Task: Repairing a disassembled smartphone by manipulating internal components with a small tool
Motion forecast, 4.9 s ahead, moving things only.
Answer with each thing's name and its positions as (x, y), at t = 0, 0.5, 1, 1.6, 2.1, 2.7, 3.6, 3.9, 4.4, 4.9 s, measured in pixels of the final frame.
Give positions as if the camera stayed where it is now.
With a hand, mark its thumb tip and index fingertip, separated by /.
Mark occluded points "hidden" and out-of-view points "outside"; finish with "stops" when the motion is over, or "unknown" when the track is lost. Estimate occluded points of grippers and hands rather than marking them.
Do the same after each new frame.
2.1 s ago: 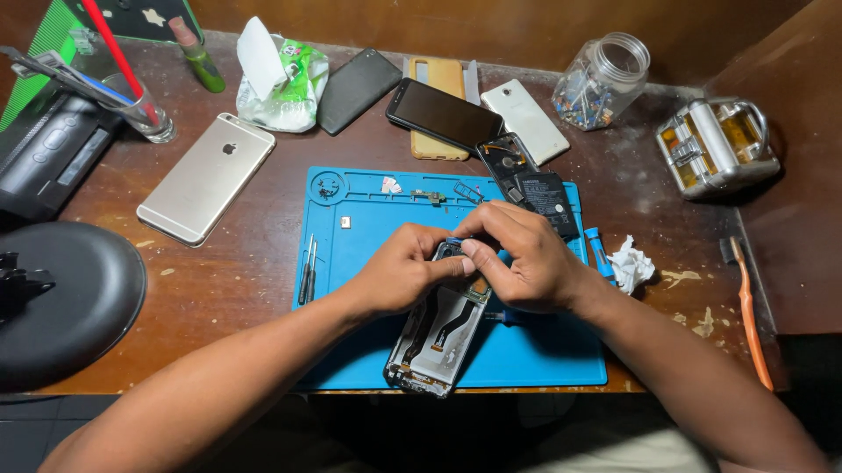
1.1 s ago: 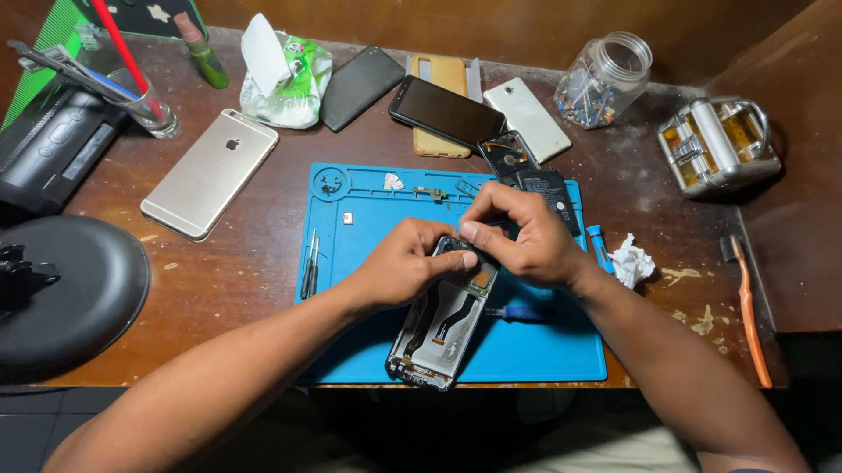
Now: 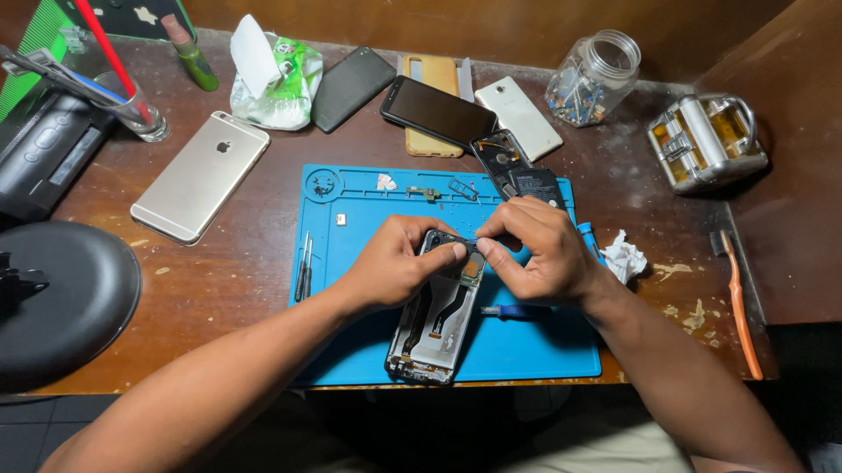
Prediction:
black plastic motherboard cover: (453, 242) (453, 242) (451, 241) (449, 241) (457, 242) (458, 242) (451, 241) (461, 230) (479, 203) (485, 202)
thin blue pry tool: hidden hidden hidden hidden hidden hidden (502, 233) (513, 222) (536, 208) (543, 205)
left hand: (464, 247)/(469, 245) (464, 248)/(470, 247) (466, 250)/(472, 247) (468, 254)/(471, 250) (473, 264)/(476, 250) (469, 260)/(471, 248) (468, 262)/(470, 249) (477, 266)/(475, 248) (471, 268)/(479, 246) (444, 256)/(482, 227)
right hand: (477, 237)/(481, 242) (479, 238)/(479, 245) (475, 243)/(478, 246) (473, 247)/(478, 246) (473, 235)/(478, 242) (481, 229)/(483, 235) (469, 237)/(472, 244) (476, 222)/(477, 227) (497, 196)/(498, 203) (504, 196)/(505, 202)

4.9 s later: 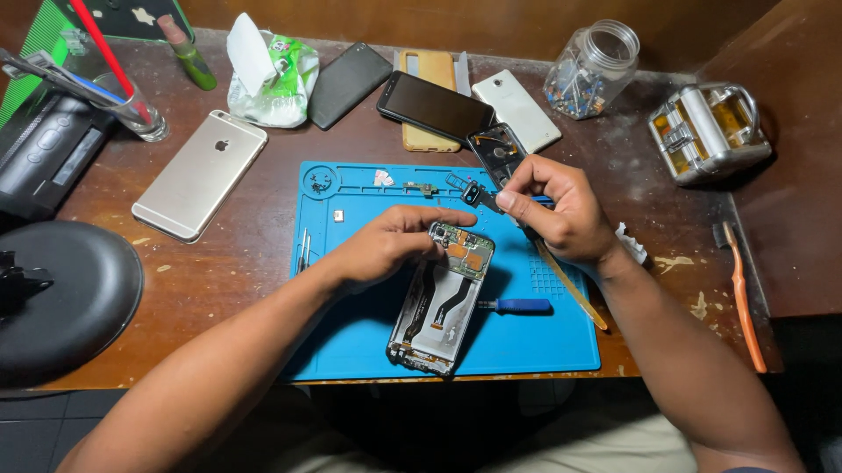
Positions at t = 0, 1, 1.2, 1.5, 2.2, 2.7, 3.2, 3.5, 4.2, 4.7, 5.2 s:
disassembled smartphone chassis: (439, 301) (441, 301) (442, 302) (440, 301) (440, 302) (440, 303) (441, 305) (441, 306) (416, 317) (381, 300) (389, 311)
black plastic motherboard cover: (482, 197) (513, 203) (510, 187) stops
thin blue pry tool: (539, 200) (558, 189) (560, 177) (482, 262) (467, 242) (460, 240) (482, 243) (494, 234) (512, 209) (437, 207) (467, 182)
small square camera module: hidden hidden hidden hidden hidden hidden hidden hidden (466, 209) (417, 208) (430, 213)
left hand: (440, 251)/(479, 223) (450, 249)/(478, 226) (451, 249)/(477, 226) (451, 252)/(477, 229) (446, 250)/(469, 231) (449, 250)/(471, 229) (448, 254)/(465, 235) (450, 257)/(470, 231) (396, 259)/(408, 234) (350, 245)/(363, 237) (362, 254)/(374, 243)
right hand: (500, 191)/(501, 197) (536, 193)/(542, 191) (537, 183)/(552, 177) (463, 265)/(446, 241) (478, 239)/(482, 230) (472, 239)/(478, 236) (453, 243)/(473, 239) (459, 237)/(481, 239) (479, 207)/(496, 211) (425, 208)/(444, 202) (441, 178)/(454, 179)

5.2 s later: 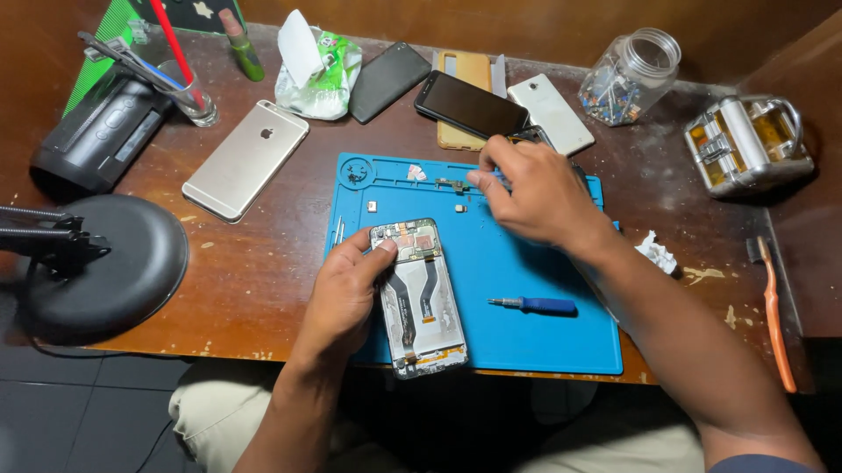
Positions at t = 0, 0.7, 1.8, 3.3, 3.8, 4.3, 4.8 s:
disassembled smartphone chassis: (418, 298) (443, 290) (460, 300) (472, 307) (472, 307) (476, 306) (469, 297)
thin blue pry tool: (501, 179) (596, 165) hidden (478, 242) (479, 239) (476, 237) (507, 205)
left hand: (397, 242)/(408, 232) (424, 234)/(434, 239) (430, 245)/(455, 236) (440, 253)/(465, 248) (439, 251)/(464, 248) (456, 258)/(475, 239) (449, 260)/(456, 231)
right hand: (476, 173)/(488, 175) (577, 166)/(571, 161) (450, 228)/(451, 231) (450, 243)/(460, 248) (454, 240)/(461, 247) (454, 244)/(462, 240) (476, 208)/(482, 213)

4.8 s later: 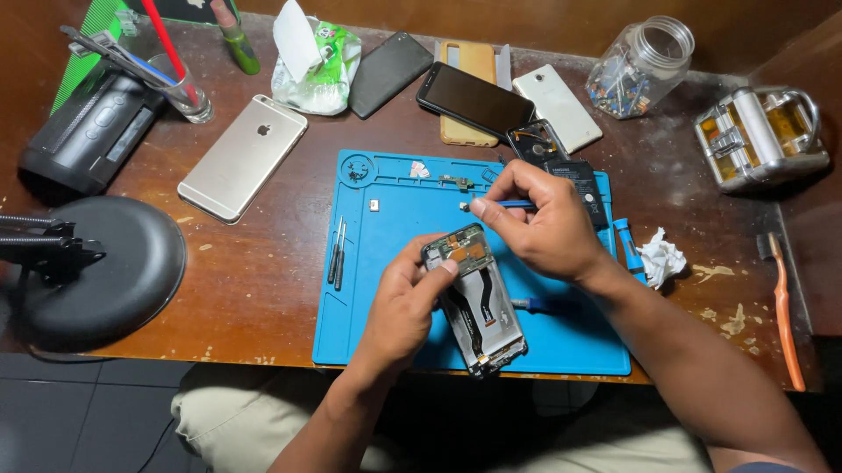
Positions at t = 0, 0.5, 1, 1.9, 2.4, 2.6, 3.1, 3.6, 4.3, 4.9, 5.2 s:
disassembled smartphone chassis: (474, 300) (437, 284) (439, 261) (488, 250) (459, 236) (454, 230) (434, 221) (436, 233) (441, 223) (426, 223) (427, 227)
thin blue pry tool: (513, 204) (485, 198) (497, 191) (545, 180) (545, 185) (551, 185) (530, 260) (523, 278) (521, 275) (521, 275) hidden
blue-handled screwdriver: (537, 305) (537, 305) (537, 305) (537, 305) (537, 305) (537, 305) (537, 305) (537, 305) (564, 261) (526, 246) (508, 257)
tiny dark phone component: (470, 206) (461, 200) (445, 204) (445, 204) hidden hidden hidden hidden hidden hidden hidden
left hand: (453, 261)/(460, 231) (387, 259)/(385, 236) (383, 265)/(383, 234) (421, 238)/(463, 243) (384, 221)/(463, 226) (415, 245)/(457, 224) (436, 286)/(435, 226) (441, 284)/(438, 233) (462, 276)/(448, 227) (451, 268)/(440, 234) (452, 275)/(438, 238)
right hand: (481, 208)/(487, 212) (464, 195)/(480, 192) (494, 193)/(486, 184) (514, 180)/(517, 161) (555, 154)/(552, 148) (541, 179)/(530, 159) (542, 265)/(526, 262) (531, 280)/(526, 270) (557, 273)/(564, 257) (514, 260)/(542, 232) (498, 261)/(517, 242)

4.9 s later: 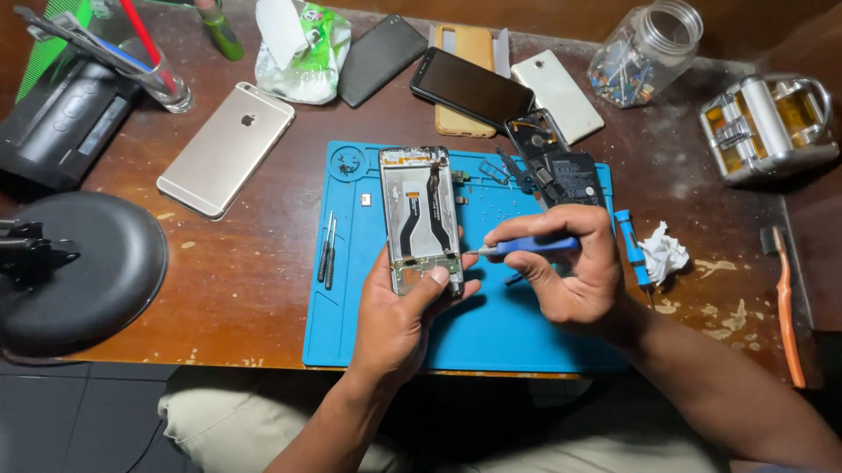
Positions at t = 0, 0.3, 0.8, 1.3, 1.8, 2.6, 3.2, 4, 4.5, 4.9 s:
blue-handled screwdriver: (526, 246) (507, 257) (501, 255) (500, 257) (497, 266) (496, 272) (498, 270) (499, 271) stops
left hand: (447, 268)/(436, 231) (449, 276)/(434, 235) (449, 278)/(436, 237) (452, 282)/(441, 242) (449, 279)/(445, 246) stops
right hand: (514, 261)/(543, 231) (497, 263)/(517, 242) (488, 259)/(505, 243) (487, 269)/(505, 235) (489, 265)/(499, 254) (498, 277)/(491, 257) (494, 276)/(487, 255) (506, 263)/(497, 251) (488, 294)/(488, 252) (505, 276)/(492, 255)

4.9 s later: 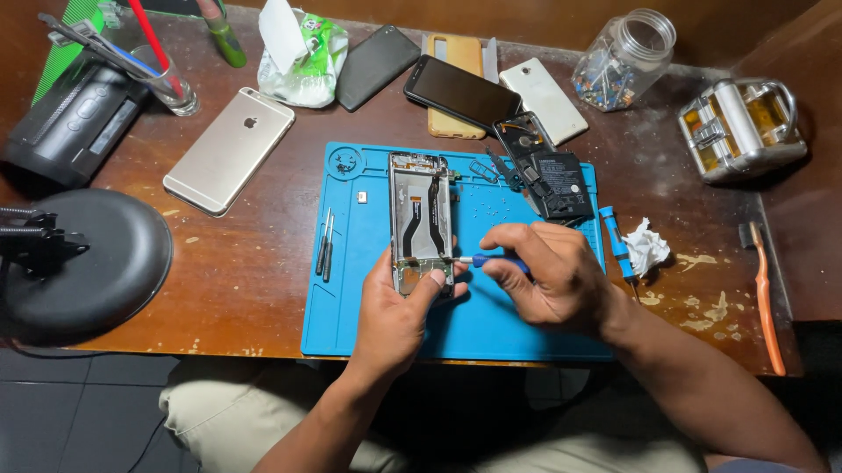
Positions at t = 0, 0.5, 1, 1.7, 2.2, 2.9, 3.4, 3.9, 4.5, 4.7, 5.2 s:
disassembled smartphone chassis: (422, 225) (422, 224) (421, 225) (422, 225) (421, 225) (416, 225) (400, 223) (404, 226) (406, 226) (410, 223) (420, 225)
blue-handled screwdriver: (488, 261) (490, 261) (489, 261) (491, 260) (487, 259) (500, 237) (502, 237) (502, 235) (502, 232) (527, 225) (502, 257)
left hand: (443, 274)/(440, 240) (444, 274)/(440, 241) (443, 273)/(439, 240) (443, 273)/(438, 239) (443, 272)/(438, 238) (441, 272)/(432, 236) (433, 266)/(418, 229) (435, 270)/(418, 229) (435, 271)/(418, 231) (436, 272)/(421, 233) (444, 272)/(436, 239)
right hand: (491, 260)/(480, 242) (479, 267)/(484, 234) (489, 258)/(487, 228) (488, 255)/(488, 224) (480, 271)/(475, 247) (508, 242)/(501, 239) (502, 246)/(512, 241) (503, 261)/(471, 228) (515, 246)/(495, 214) (511, 223)/(501, 213) (487, 266)/(492, 247)

